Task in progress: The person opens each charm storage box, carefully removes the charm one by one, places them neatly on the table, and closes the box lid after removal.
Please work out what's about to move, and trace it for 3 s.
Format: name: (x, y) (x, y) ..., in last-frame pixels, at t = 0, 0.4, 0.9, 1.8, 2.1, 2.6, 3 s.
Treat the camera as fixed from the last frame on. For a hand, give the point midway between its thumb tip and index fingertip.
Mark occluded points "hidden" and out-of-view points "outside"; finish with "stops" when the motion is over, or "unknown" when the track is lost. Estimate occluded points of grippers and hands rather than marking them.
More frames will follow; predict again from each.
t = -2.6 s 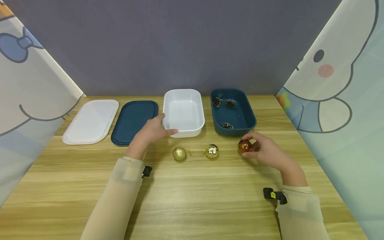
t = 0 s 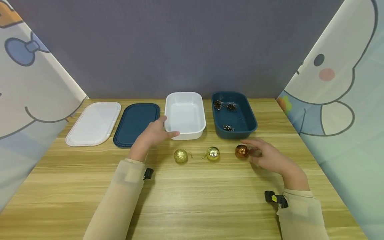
right hand: (247, 152) (241, 156) (244, 155) (245, 152) (245, 146) (240, 126) unknown

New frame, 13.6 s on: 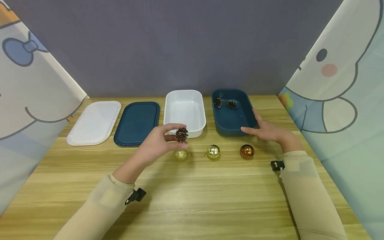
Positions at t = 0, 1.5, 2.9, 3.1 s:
white-tipped pine cone: (182, 135) (180, 177) stops
left hand: (186, 137) (182, 186) (200, 142) unknown

